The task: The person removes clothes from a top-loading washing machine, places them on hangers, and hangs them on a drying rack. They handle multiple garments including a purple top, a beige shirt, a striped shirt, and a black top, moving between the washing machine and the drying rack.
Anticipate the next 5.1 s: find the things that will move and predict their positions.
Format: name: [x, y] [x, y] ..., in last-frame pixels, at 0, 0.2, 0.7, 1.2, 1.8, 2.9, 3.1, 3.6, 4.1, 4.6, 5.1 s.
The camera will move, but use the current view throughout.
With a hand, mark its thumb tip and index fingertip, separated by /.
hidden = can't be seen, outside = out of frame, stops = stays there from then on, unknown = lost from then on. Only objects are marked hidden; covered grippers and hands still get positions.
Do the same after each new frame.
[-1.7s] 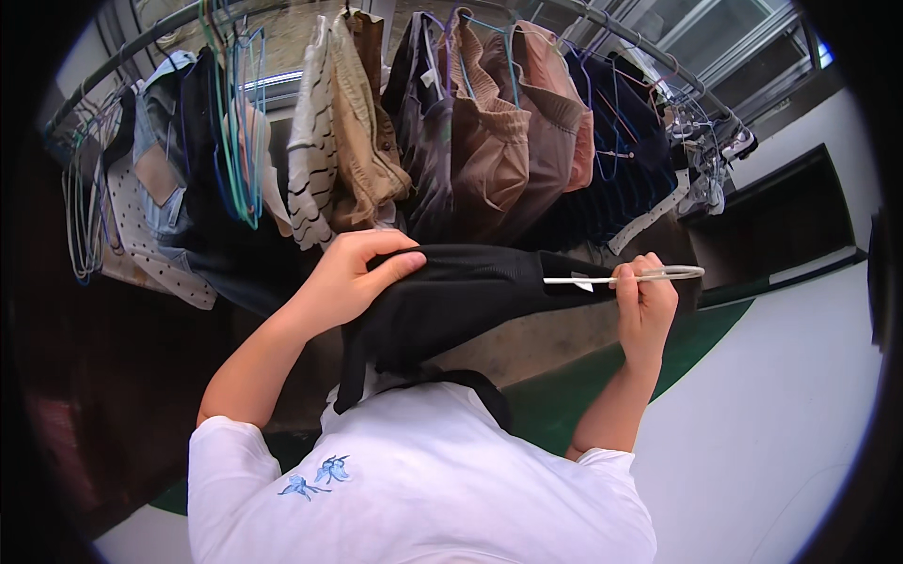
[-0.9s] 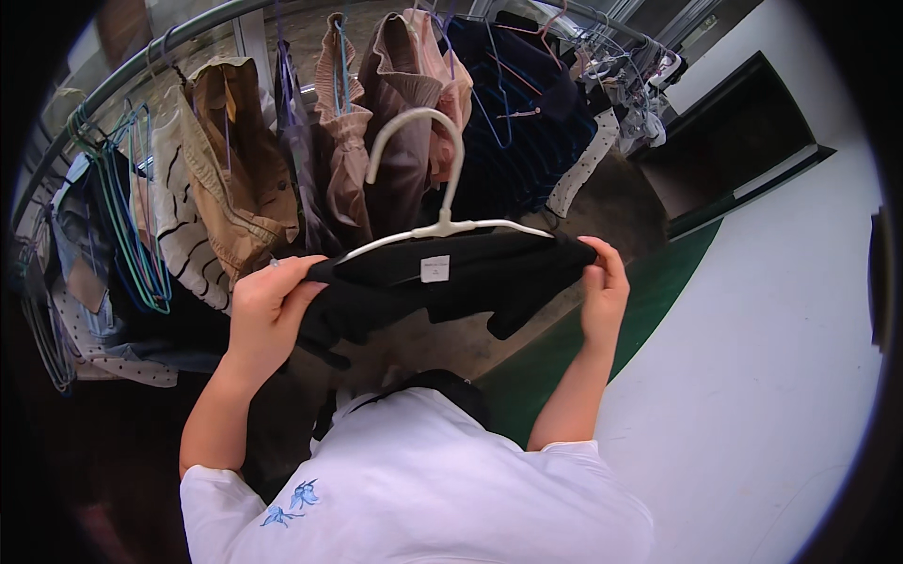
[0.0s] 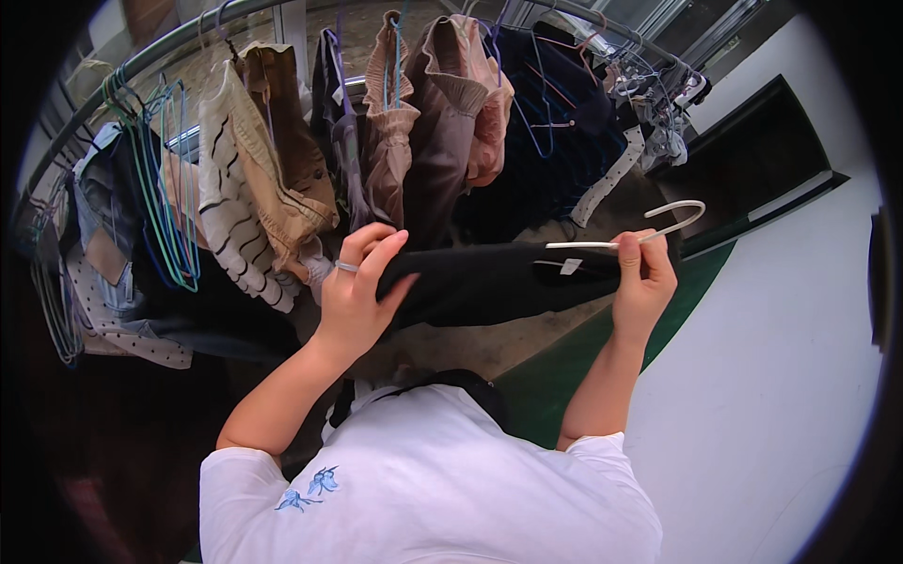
black top: [501, 282] [527, 287] [555, 297] [550, 275] [566, 170] [580, 75] [580, 75] hidden hidden hidden hidden
white plastic hanger: [635, 241] [659, 249] [669, 258] [621, 227] [630, 74] hidden hidden hidden hidden hidden hidden
pink garment on hanger: [490, 113] [490, 113] [490, 113] [473, 80] [468, 47] [552, 55] hidden hidden hidden hidden hidden
left hand: [416, 276]/[409, 242] [427, 277]/[462, 250] [512, 279]/[538, 260] [557, 91]/[531, 50] [493, 67]/[486, 46] [653, 247]/[661, 231] [667, 244]/[673, 233] [702, 221]/[706, 207] [686, 168]/[687, 166] [676, 119]/[673, 115] [644, 78]/[645, 78]
right hand: [619, 235]/[617, 247] [645, 242]/[644, 254] [658, 256]/[661, 263] [624, 238]/[612, 236] [633, 88]/[616, 76] [667, 246]/[678, 249] [684, 247]/[689, 243] [711, 220]/[720, 230] [717, 180]/[716, 176] [687, 114]/[689, 115] [669, 79]/[672, 80]

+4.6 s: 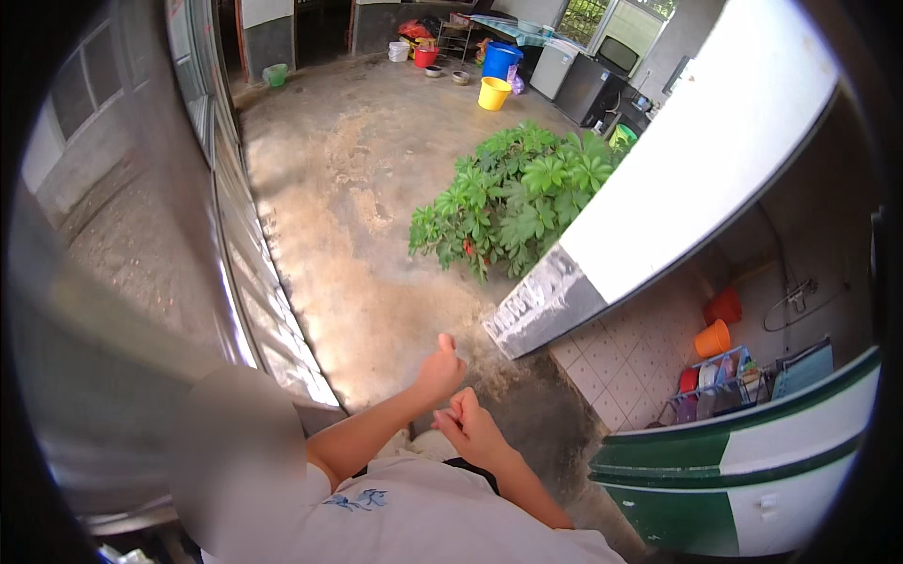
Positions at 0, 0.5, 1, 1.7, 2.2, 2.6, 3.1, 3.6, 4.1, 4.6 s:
cream garment: hidden hidden hidden hidden hidden hidden hidden [599, 54] [589, 89] [580, 100]
left hand: [459, 362]/[449, 348] [388, 204]/[388, 203] [406, 91]/[411, 90] [469, 64]/[468, 60] [528, 53]/[529, 51] [554, 55]/[553, 56] [565, 46]/[565, 48] [593, 51]/[594, 49] [586, 85]/[585, 88] [575, 98]/[573, 102]
right hand: [442, 416]/[458, 412] [468, 165]/[474, 165] [452, 83]/[444, 73] [492, 55]/[490, 51] [551, 65]/[557, 67] [571, 63]/[574, 64] [589, 56]/[587, 57] [607, 63]/[608, 62] [592, 92]/[594, 94] [585, 98]/[587, 102]

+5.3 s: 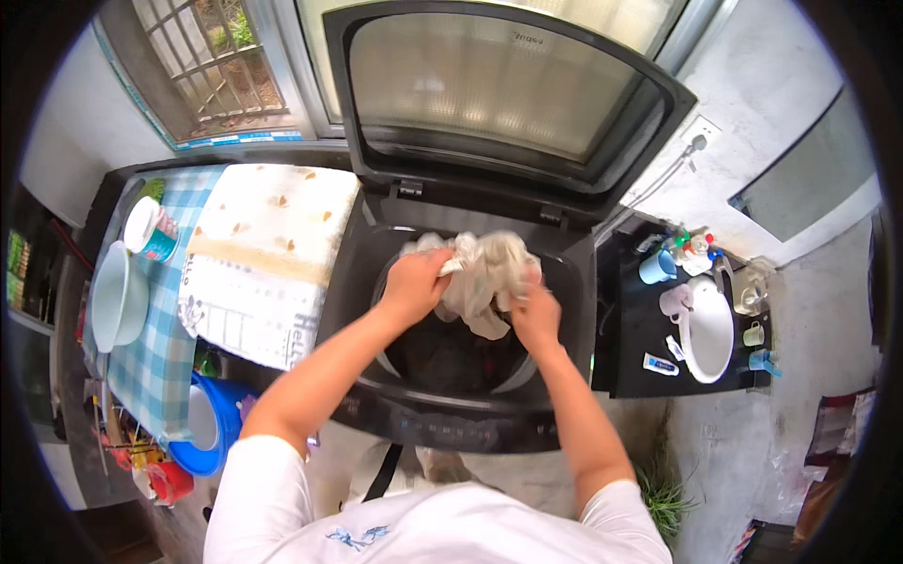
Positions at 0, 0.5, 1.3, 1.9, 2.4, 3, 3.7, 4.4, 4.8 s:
cream garment: [480, 275] [430, 373] outside [546, 403] [541, 452] stops
dark patterned shorts with red accents: hidden hidden hidden hidden [492, 321] [479, 355] [477, 317] [520, 305] [450, 313]
dark gray-purple shirt: hidden hidden hidden hidden hidden [378, 374] [440, 348] [403, 285] [362, 349]
small beige sock: hidden hidden hidden hidden hidden hidden [488, 318] [548, 259] [519, 343]
left hand: [437, 273]/[445, 260] [425, 241]/[451, 229] unknown
right hand: [514, 290]/[521, 276] [547, 274]/[554, 264] outside/[741, 540] [554, 399]/[559, 371] [488, 342]/[490, 337] [478, 353]/[482, 342] [488, 315]/[485, 303] [544, 245]/[546, 232] [512, 326]/[515, 297]

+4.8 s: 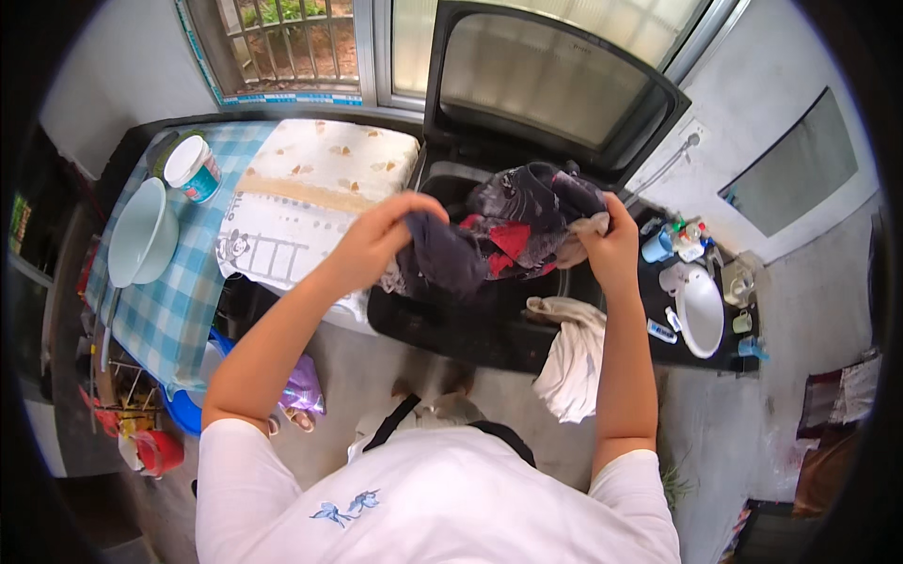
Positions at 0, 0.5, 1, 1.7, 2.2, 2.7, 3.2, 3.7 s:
dark patterned shorts with red accents: [525, 223] [483, 318] [477, 313] [525, 265] [533, 248] [488, 236] [509, 211] [767, 379]
dark gray-purple shirt: [440, 257] [408, 333] [402, 325] [396, 318] stops
small beige sock: [581, 240] [500, 389] [522, 368] [569, 322] hidden hidden hidden hidden
left hand: [409, 236]/[440, 226] [399, 399]/[414, 403] [381, 348]/[384, 347] [482, 308]/[469, 260] [501, 134]/[515, 142] [515, 159]/[503, 124] [432, 94]/[444, 72] [695, 336]/[697, 311]
right hand: [576, 227]/[579, 205] [503, 378]/[512, 361] [532, 361]/[534, 332] [581, 231]/[570, 226] [635, 262]/[649, 259] [526, 288]/[541, 285] [645, 207]/[655, 204] unknown

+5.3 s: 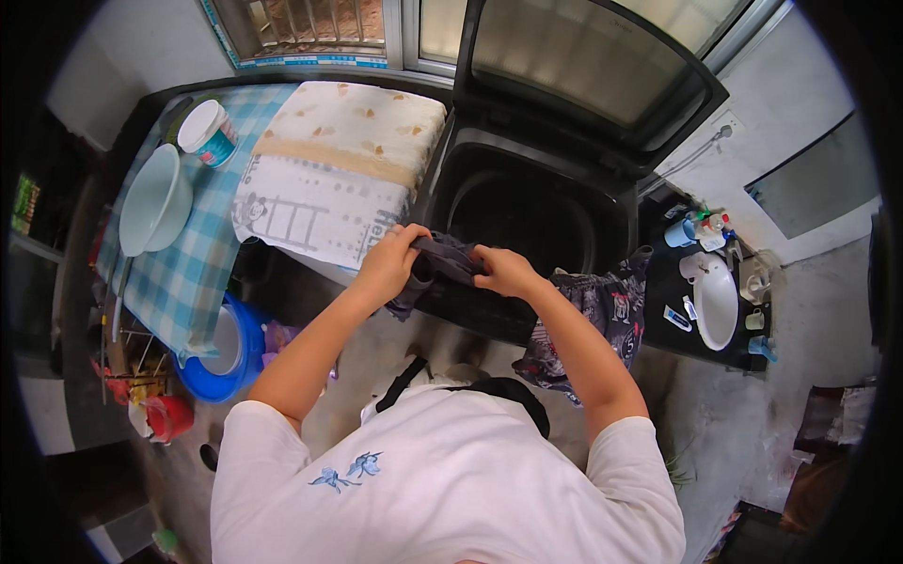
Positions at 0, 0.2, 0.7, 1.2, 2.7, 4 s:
dark gray-purple shirt: [437, 265] [461, 283] [511, 346] [527, 370] [516, 384] [405, 346]
small beige sock: hidden [529, 300] [566, 367] [600, 436] hidden [444, 284]
left hand: [417, 248]/[425, 234] [426, 245]/[440, 225] [443, 318]/[441, 298] [488, 292]/[532, 300] [495, 331]/[529, 349] [399, 368]/[403, 333]
right hand: [481, 275]/[476, 261] [518, 260]/[500, 251] [555, 323]/[527, 302] [591, 394]/[577, 361] [567, 377]/[534, 371] [465, 282]/[468, 260]

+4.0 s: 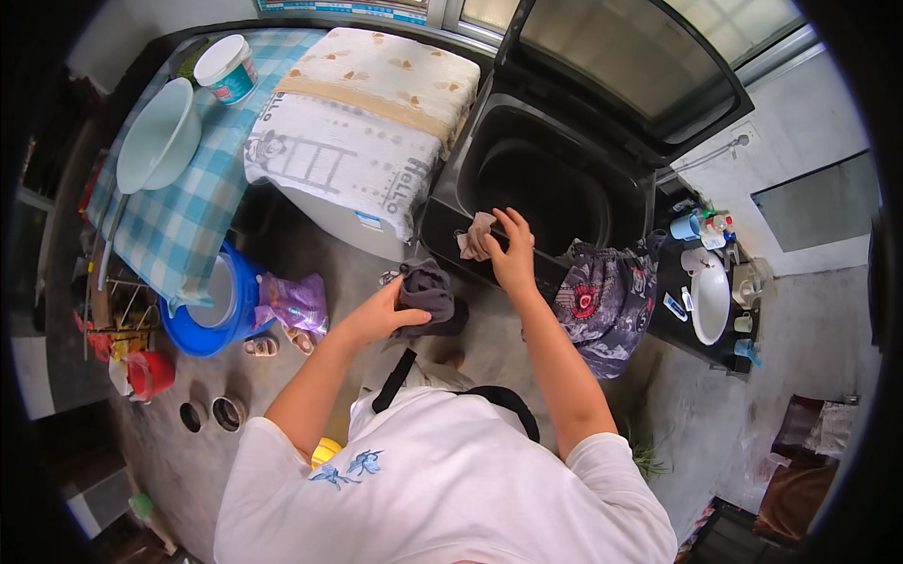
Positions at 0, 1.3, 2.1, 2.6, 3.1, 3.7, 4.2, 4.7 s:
dark gray-purple shirt: [430, 296] [562, 366] [573, 358] [566, 361] [555, 351] [565, 358] [560, 355] [554, 361]
left hand: [430, 316]/[433, 282] [543, 378]/[557, 330] [550, 392]/[567, 332] [573, 340]/[577, 291] [557, 327]/[560, 318] [572, 343]/[570, 334] [561, 367]/[564, 347] [558, 354]/[562, 353]
right hand: [496, 238]/[500, 217] [620, 364]/[620, 353] [606, 364]/[601, 340] [604, 415]/[602, 404] [580, 374]/[582, 369] [603, 372]/[598, 362] [582, 369]/[581, 358] [581, 361]/[581, 355]

